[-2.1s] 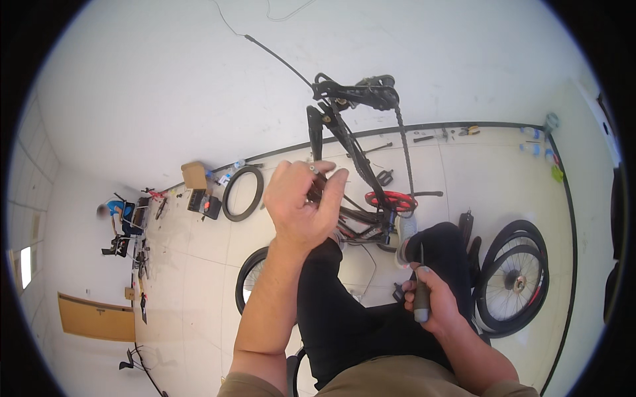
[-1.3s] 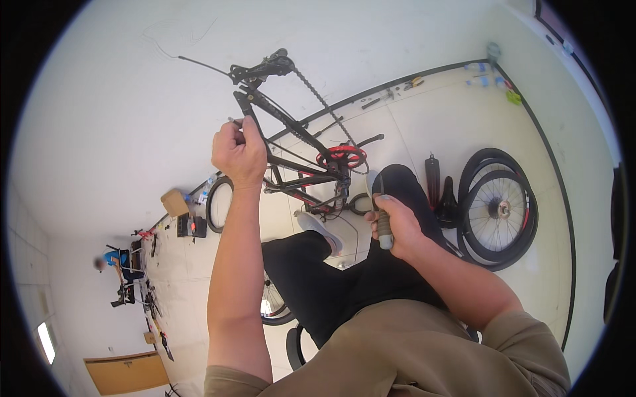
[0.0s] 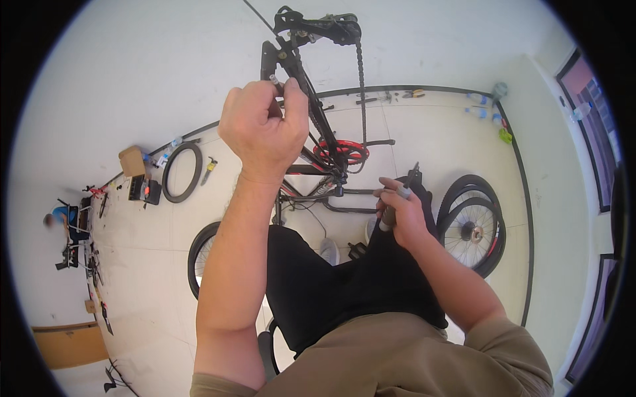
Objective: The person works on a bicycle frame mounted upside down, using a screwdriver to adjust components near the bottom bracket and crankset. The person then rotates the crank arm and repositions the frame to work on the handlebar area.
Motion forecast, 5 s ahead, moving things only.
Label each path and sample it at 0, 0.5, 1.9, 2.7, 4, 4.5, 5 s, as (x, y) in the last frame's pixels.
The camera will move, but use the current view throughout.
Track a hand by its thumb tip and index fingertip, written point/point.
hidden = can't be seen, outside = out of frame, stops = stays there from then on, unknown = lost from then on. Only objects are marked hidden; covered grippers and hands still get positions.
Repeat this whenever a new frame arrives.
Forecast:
grey-handled screwdriver: (396, 203) (375, 150) (365, 154) (367, 156) (370, 156) (376, 154) (379, 153)
left hand: (287, 83)/(279, 104) (281, 94)/(274, 117) (241, 140)/(200, 102) (319, 149)/(324, 140) (291, 153)/(298, 156) (303, 160)/(304, 162) (301, 155)/(301, 156)
right hand: (384, 193)/(380, 180) (360, 151)/(361, 147) (354, 161)/(358, 157) (353, 162)/(357, 160) (362, 162)/(361, 156) (361, 155)/(362, 154) (370, 156)/(372, 156)

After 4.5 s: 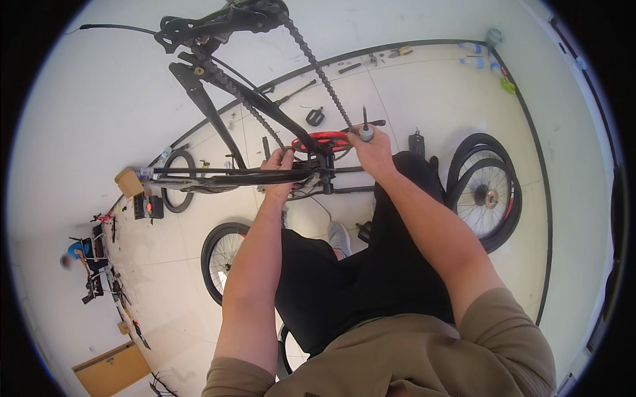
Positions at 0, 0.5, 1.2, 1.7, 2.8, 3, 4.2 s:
black and red bicycle frame: (303, 176) (303, 176) (303, 176) (303, 176) (303, 176) (303, 176) (265, 129)
grey-handled screwdriver: (366, 131) (370, 128) (392, 119) (399, 113) (363, 103) (398, 101) hidden
bicycle chain: (333, 96) (341, 95) (338, 99) (336, 99) (316, 92) (351, 84) (347, 59)
left hand: (288, 150)/(291, 151) (284, 146)/(287, 145) (264, 144)/(276, 142) (260, 145)/(270, 141) (261, 144)/(275, 139) (267, 142)/(280, 138) (321, 139)/(319, 127)
right hand: (348, 135)/(351, 133) (360, 134)/(363, 132) (377, 109)/(377, 104) (379, 102)/(377, 99) (347, 92)/(345, 95) (382, 85)/(378, 91) (325, 111)/(310, 107)

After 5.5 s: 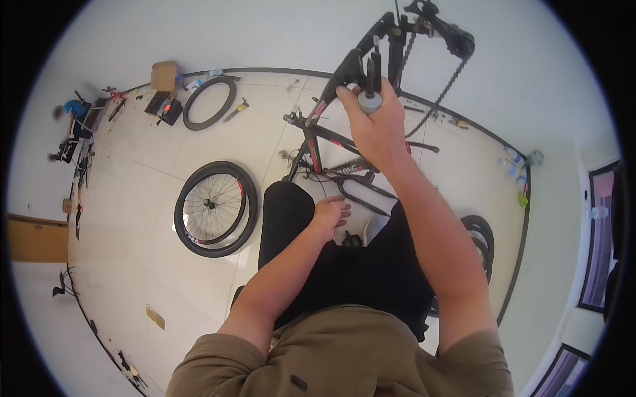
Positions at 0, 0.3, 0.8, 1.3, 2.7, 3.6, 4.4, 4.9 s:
black and red bicycle frame: (338, 137) (357, 140) (352, 140) (351, 141) (359, 135) (341, 112) (345, 124) (378, 121)
grey-handled screwdriver: (370, 98) (370, 72) (371, 71) (380, 75) (361, 81) (382, 84) (442, 138) (511, 170)
bicycle chain: (434, 107) (434, 107) (434, 107) (434, 107) (434, 107) (424, 67) (443, 101) (492, 123)
left hand: (344, 204)/(345, 198) (342, 203)/(342, 198) (354, 217)/(355, 213) (357, 218)/(358, 211) (357, 235)/(358, 228) (312, 156)/(319, 159) (327, 125)/(336, 121) (349, 122)/(358, 118)
right hand: (339, 92)/(356, 93) (348, 68)/(360, 68) (346, 67)/(361, 68) (351, 72)/(369, 70) (336, 78)/(348, 73) (352, 74)/(364, 77) (443, 117)/(441, 127) (544, 160)/(519, 158)

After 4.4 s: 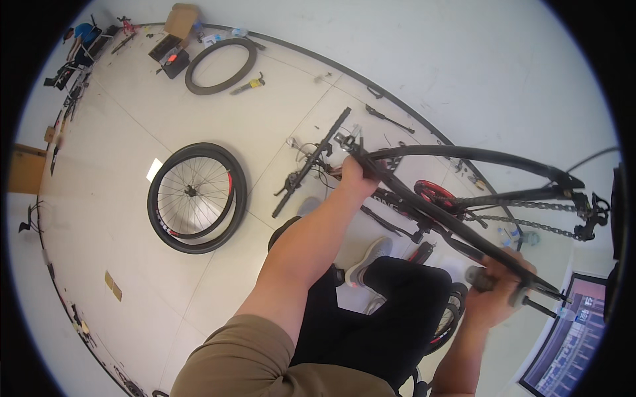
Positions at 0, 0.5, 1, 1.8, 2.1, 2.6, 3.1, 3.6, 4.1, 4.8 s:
black and red bicycle frame: (402, 194) (436, 210) (449, 238) (442, 215) (427, 195) (385, 172) (392, 173) (395, 174) (390, 175) (388, 165)
grey-handled screwdriver: (502, 288) (526, 310) (515, 327) (530, 322) (525, 309) (445, 252) (425, 225) (435, 198) (415, 197) (414, 189)
bicycle chain: (512, 221) (533, 256) (517, 269) (527, 265) (525, 272) hidden hidden hidden hidden hidden
left hand: (358, 152)/(371, 151) (389, 165)/(400, 165) (370, 163)/(386, 167) (395, 173)/(405, 183) (417, 171)/(424, 181) (378, 150)/(380, 156) (384, 156)/(386, 162) (397, 168)/(401, 173) (391, 169)/(384, 172) (359, 156)/(344, 146)
right hand: (518, 274)/(505, 268) (554, 319)/(538, 302) (535, 332)/(524, 305) (550, 334)/(545, 318) (544, 316)/(536, 301) (456, 237)/(449, 237) (435, 205)/(430, 205) (424, 190)/(434, 185) (411, 183)/(416, 182) (408, 179)/(415, 177)

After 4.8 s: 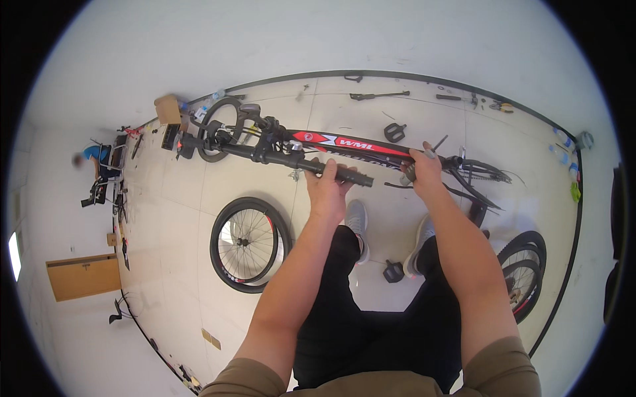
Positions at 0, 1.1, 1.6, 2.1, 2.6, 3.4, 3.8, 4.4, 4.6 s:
black and red bicycle frame: (378, 150) (403, 146) (410, 148) (414, 146) (407, 148) stops
grey-handled screwdriver: (425, 157) (449, 153) (456, 156) (461, 154) (459, 157) (459, 155) (456, 154) stops
left hand: (333, 161)/(321, 158) (286, 199)/(273, 178) (284, 200)/(274, 178) (381, 182)/(375, 177) (291, 186)/(290, 174) (284, 140)/(274, 106) (267, 150)/(255, 105) (277, 172)/(253, 133) (280, 176)/(257, 138)
right hand: (412, 151)/(423, 142) (443, 142)/(453, 134) (451, 144)/(461, 136) (452, 144)/(460, 136) (450, 147)/(458, 138) (450, 145)/(458, 139) stops

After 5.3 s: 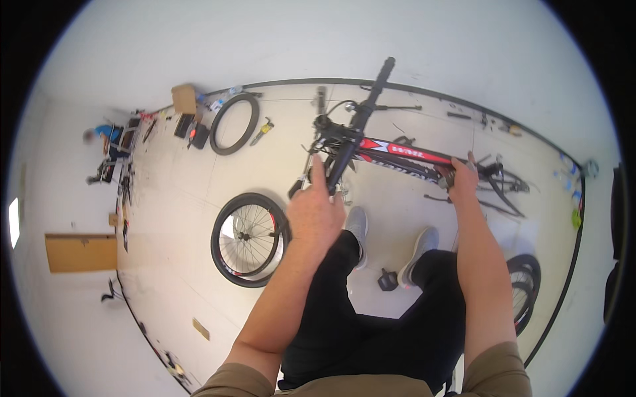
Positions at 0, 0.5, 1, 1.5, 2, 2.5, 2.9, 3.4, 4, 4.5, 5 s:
grey-handled screwdriver: (461, 169) (465, 172) (465, 174) (464, 174) (464, 170) (460, 170) (458, 170) (463, 174) (463, 173) (441, 167) (415, 180)
left hand: (335, 197)/(312, 158) (387, 207)/(363, 169) (393, 210)/(371, 174) (396, 217)/(388, 186) (310, 179)/(312, 179) (278, 121)/(285, 116) (278, 105)/(291, 112) (294, 104)/(304, 112) (303, 104)/(308, 111) (306, 102)/(309, 101) (310, 104)/(305, 102)
right hand: (453, 160)/(469, 153) (456, 159)/(472, 151) (455, 161)/(470, 153) (455, 161)/(470, 153) (456, 159)/(467, 152) (453, 160)/(464, 153) (453, 158)/(462, 152) (457, 164)/(465, 158) (458, 162)/(469, 159) (428, 165)/(434, 154) (420, 160)/(417, 160)

